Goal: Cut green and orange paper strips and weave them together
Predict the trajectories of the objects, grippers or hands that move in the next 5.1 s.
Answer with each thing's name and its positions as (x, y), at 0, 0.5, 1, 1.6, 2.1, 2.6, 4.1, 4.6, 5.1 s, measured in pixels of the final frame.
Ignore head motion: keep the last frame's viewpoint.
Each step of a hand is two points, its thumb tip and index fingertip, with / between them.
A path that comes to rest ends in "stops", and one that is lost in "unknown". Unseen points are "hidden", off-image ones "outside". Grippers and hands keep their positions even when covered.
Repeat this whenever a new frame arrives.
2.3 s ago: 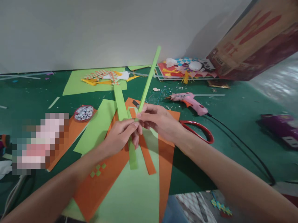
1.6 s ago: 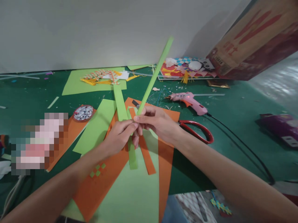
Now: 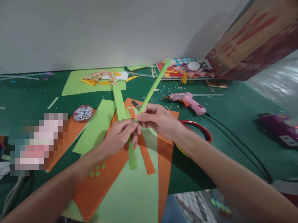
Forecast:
narrow green paper strip: (149, 95) (148, 99) (145, 103) (142, 109) (140, 111) (137, 116) (134, 123) (134, 124) (132, 131)

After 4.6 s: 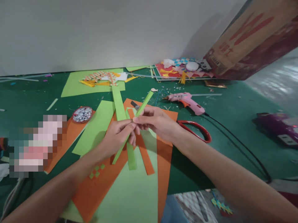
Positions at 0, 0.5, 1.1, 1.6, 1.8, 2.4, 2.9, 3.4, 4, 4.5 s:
narrow green paper strip: (133, 125) (131, 132) (128, 136) (127, 143) (126, 144) (125, 146) (124, 148) (123, 150) (121, 153) (120, 157)
left hand: (135, 123)/(137, 135) (135, 125)/(138, 138) (135, 127)/(137, 140) (135, 124)/(137, 137) (134, 125)/(137, 137) (134, 127)/(136, 139) (135, 126)/(136, 139) (135, 126)/(136, 139) (134, 128)/(135, 141) (135, 126)/(137, 138)

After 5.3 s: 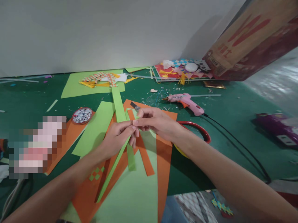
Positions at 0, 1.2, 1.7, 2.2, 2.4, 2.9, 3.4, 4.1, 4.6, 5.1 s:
narrow green paper strip: (119, 158) (119, 158) (119, 158) (119, 158) (119, 158) (120, 158) (121, 156) (122, 152) (123, 147) (124, 145)
right hand: (131, 122)/(143, 124) (131, 122)/(144, 124) (131, 123)/(144, 124) (132, 119)/(143, 125) (132, 119)/(142, 124) (132, 119)/(142, 124) (133, 116)/(143, 121) (131, 120)/(142, 123) (133, 116)/(143, 119) (132, 120)/(141, 123)

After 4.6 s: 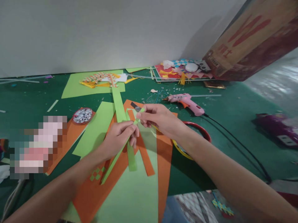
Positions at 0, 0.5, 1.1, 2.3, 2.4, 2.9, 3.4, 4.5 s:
narrow green paper strip: (123, 147) (124, 145) (126, 141) (131, 129) (134, 126) (135, 122) (138, 118) (145, 106)

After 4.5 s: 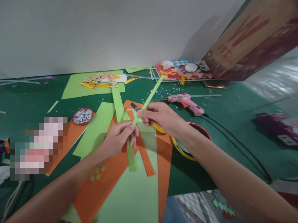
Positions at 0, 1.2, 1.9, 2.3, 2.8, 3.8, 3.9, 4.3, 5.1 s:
narrow green paper strip: (145, 107) (151, 102) (142, 113) (136, 124) (131, 140) (122, 158) (122, 158) (123, 156) (124, 148)
left hand: (133, 127)/(135, 137) (131, 118)/(135, 134) (137, 126)/(136, 139) stops
right hand: (134, 112)/(145, 119) (143, 103)/(159, 112) (139, 107)/(154, 114) (135, 112)/(148, 118) (133, 118)/(144, 123) (137, 114)/(147, 119) (136, 114)/(146, 119) (142, 103)/(152, 111) (139, 106)/(151, 115)

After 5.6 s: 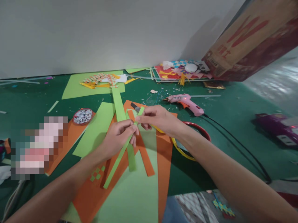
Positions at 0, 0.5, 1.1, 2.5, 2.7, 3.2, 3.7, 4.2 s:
narrow green paper strip: (125, 146) (127, 139) (131, 131) (152, 100) (156, 94) (138, 134) (128, 141) (119, 146)
left hand: (136, 127)/(136, 136) (135, 127)/(136, 137) (134, 127)/(139, 138) (133, 123)/(136, 136) (129, 119)/(133, 131) (116, 109)/(121, 119) (131, 119)/(128, 116) (118, 114)/(115, 110)
right hand: (133, 119)/(146, 125) (136, 113)/(148, 121) (134, 117)/(146, 124) (149, 94)/(162, 105) (156, 88)/(168, 99) (131, 126)/(148, 130) (126, 131)/(137, 137) (126, 147)/(126, 131)

